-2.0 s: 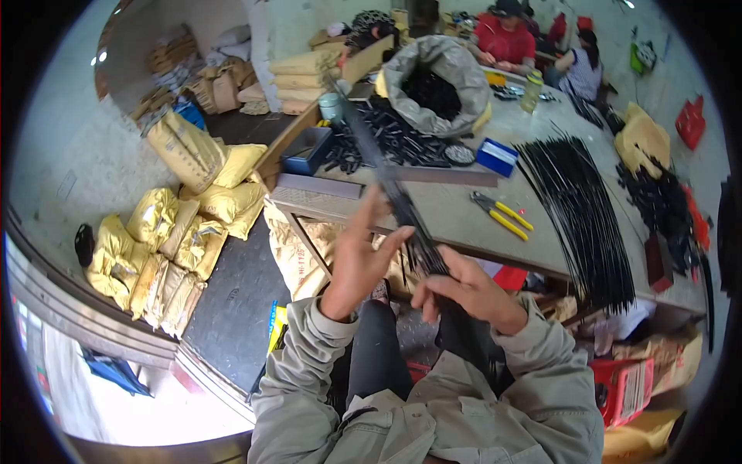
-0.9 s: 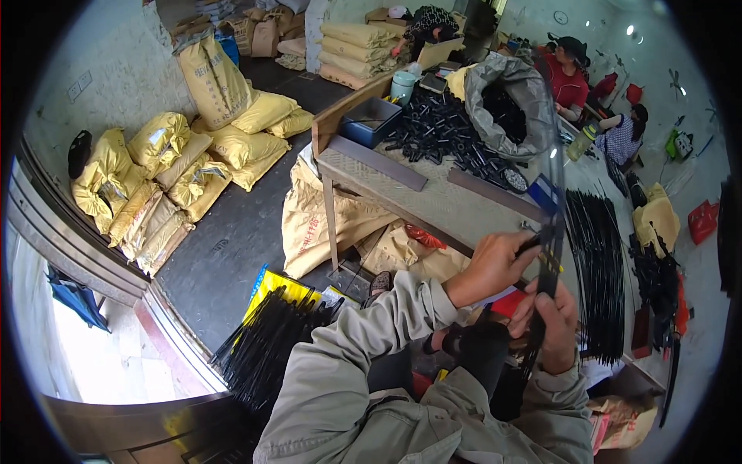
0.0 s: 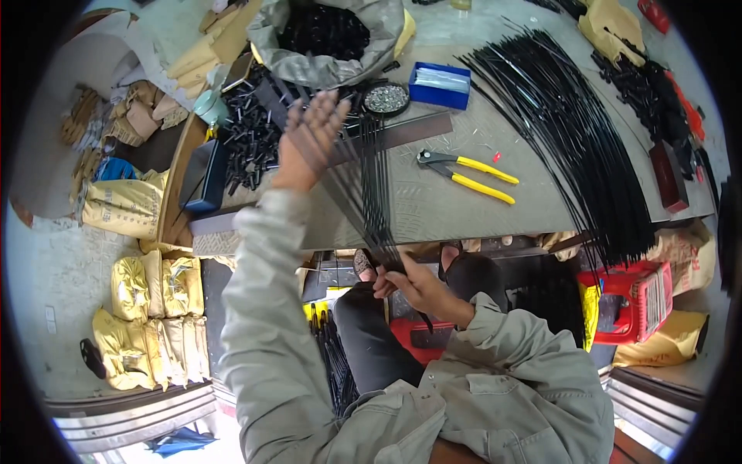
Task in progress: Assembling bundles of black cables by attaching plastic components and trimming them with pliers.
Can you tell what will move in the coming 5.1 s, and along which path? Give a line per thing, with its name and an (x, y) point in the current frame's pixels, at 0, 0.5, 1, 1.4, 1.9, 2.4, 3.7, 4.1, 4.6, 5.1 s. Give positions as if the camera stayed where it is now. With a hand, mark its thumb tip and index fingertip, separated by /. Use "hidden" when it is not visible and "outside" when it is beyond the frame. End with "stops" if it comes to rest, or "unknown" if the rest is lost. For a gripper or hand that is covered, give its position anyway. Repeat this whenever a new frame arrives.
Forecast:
bundle of thin black rods: (380, 232) (382, 223) (390, 219) (390, 223) (385, 224) (385, 226) (384, 232) (385, 233) (391, 234) (397, 233)
left hand: (329, 132)/(344, 102) (402, 256)/(400, 192) (393, 254)/(403, 193) (391, 252)/(406, 194) (396, 237)/(398, 189) (404, 242)/(390, 183) (405, 245)/(378, 179) (404, 244)/(381, 177) (404, 245)/(384, 180) (397, 250)/(385, 178)
right hand: (390, 276)/(382, 272) (410, 262)/(406, 246) (386, 104)/(399, 107) (377, 89)/(386, 98) (377, 97)/(390, 99) (449, 76)/(449, 76) (377, 109)/(385, 109) (376, 111)/(382, 111) (378, 114)/(388, 112) (383, 110)/(385, 111)

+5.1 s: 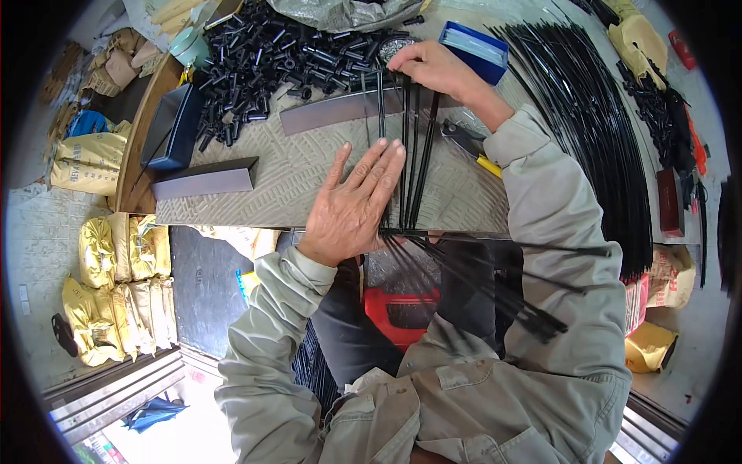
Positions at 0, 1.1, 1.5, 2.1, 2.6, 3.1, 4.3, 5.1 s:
left hand: (400, 237)/(400, 151) (414, 245)/(422, 183) (406, 237)/(411, 174) (409, 239)/(413, 166) (408, 243)/(414, 175) (411, 235)/(409, 160) (407, 229)/(401, 152) (408, 225)/(399, 150)
right hand: (398, 68)/(399, 69) (412, 64)/(414, 60) (475, 57)/(472, 58) (476, 45)/(478, 44) (472, 46)/(474, 45) (472, 45)/(472, 45) (430, 79)/(418, 75) (426, 75)/(414, 75)

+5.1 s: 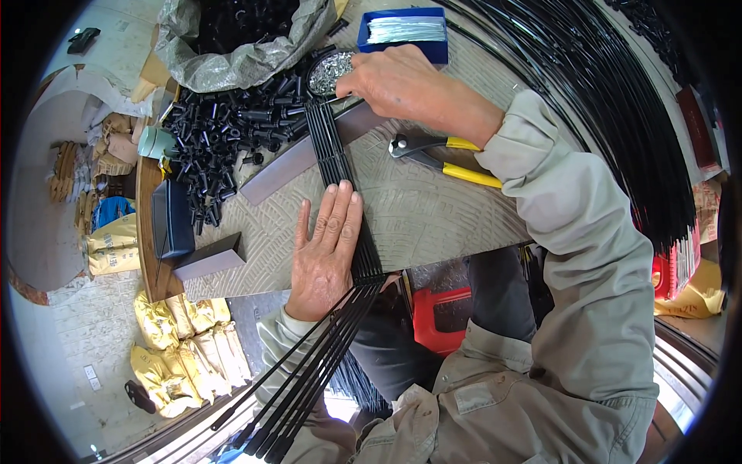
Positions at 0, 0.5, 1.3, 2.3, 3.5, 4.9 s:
left hand: (390, 262)/(351, 191) (393, 271)/(359, 197) (369, 263)/(345, 200) (392, 278)/(351, 203) (389, 271)/(357, 204) (395, 298)/(357, 205)

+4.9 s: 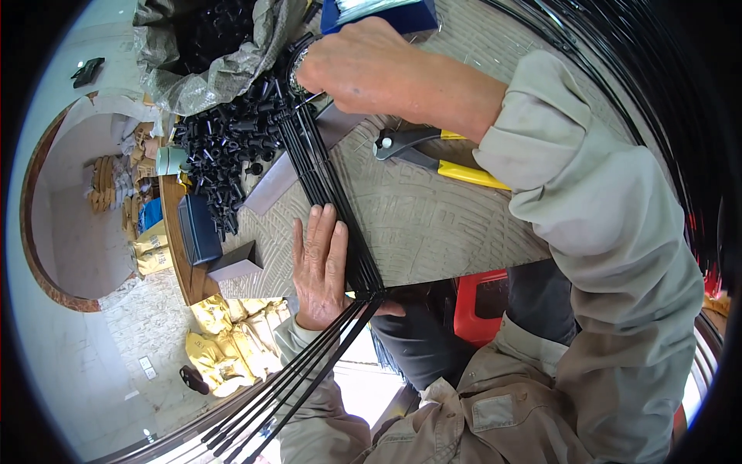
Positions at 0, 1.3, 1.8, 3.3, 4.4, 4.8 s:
left hand: (402, 308)/(351, 214) (317, 159)/(305, 164) (307, 151)/(310, 156) unknown

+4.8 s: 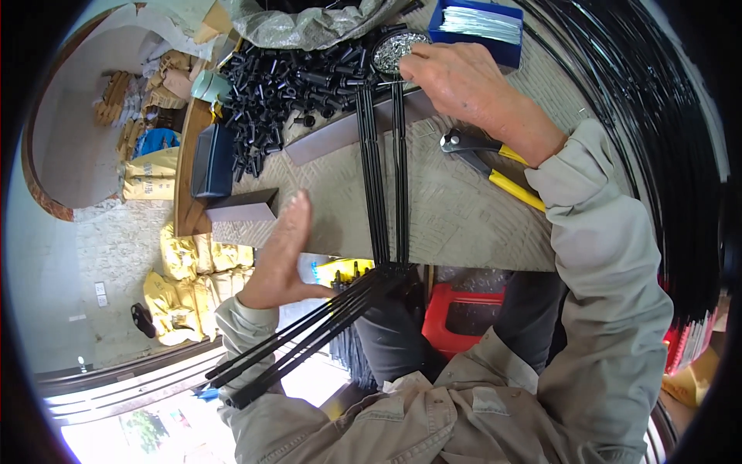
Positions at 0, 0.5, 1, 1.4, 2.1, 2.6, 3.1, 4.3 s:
left hand: (339, 270)/(323, 202) (412, 270)/(411, 205) (412, 264)/(409, 194) (407, 259)/(415, 199) (410, 275)/(417, 207) (406, 260)/(416, 198) (419, 269)/(408, 192) (393, 239)/(397, 186)

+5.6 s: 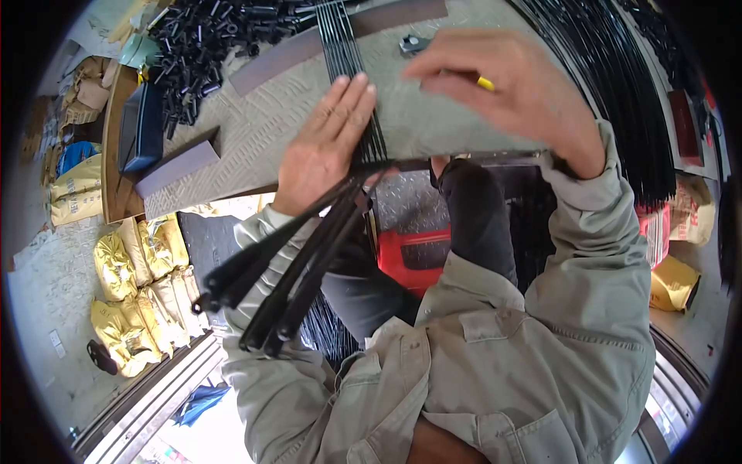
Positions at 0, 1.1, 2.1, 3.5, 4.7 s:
bundle of thin black rods: (369, 148) (361, 153) (358, 150) (362, 173) (366, 176)
thin silver wire: hidden hidden outside (336, 20) (326, 26)
left hand: (385, 165)/(372, 91) (382, 178)/(372, 97) (386, 167)/(366, 94) (392, 193)/(363, 115) (395, 192)/(366, 116)
right hand: (434, 97)/(423, 78) (383, 180)/(385, 174) outside (374, 0)/(371, 1) (364, 7)/(362, 8)

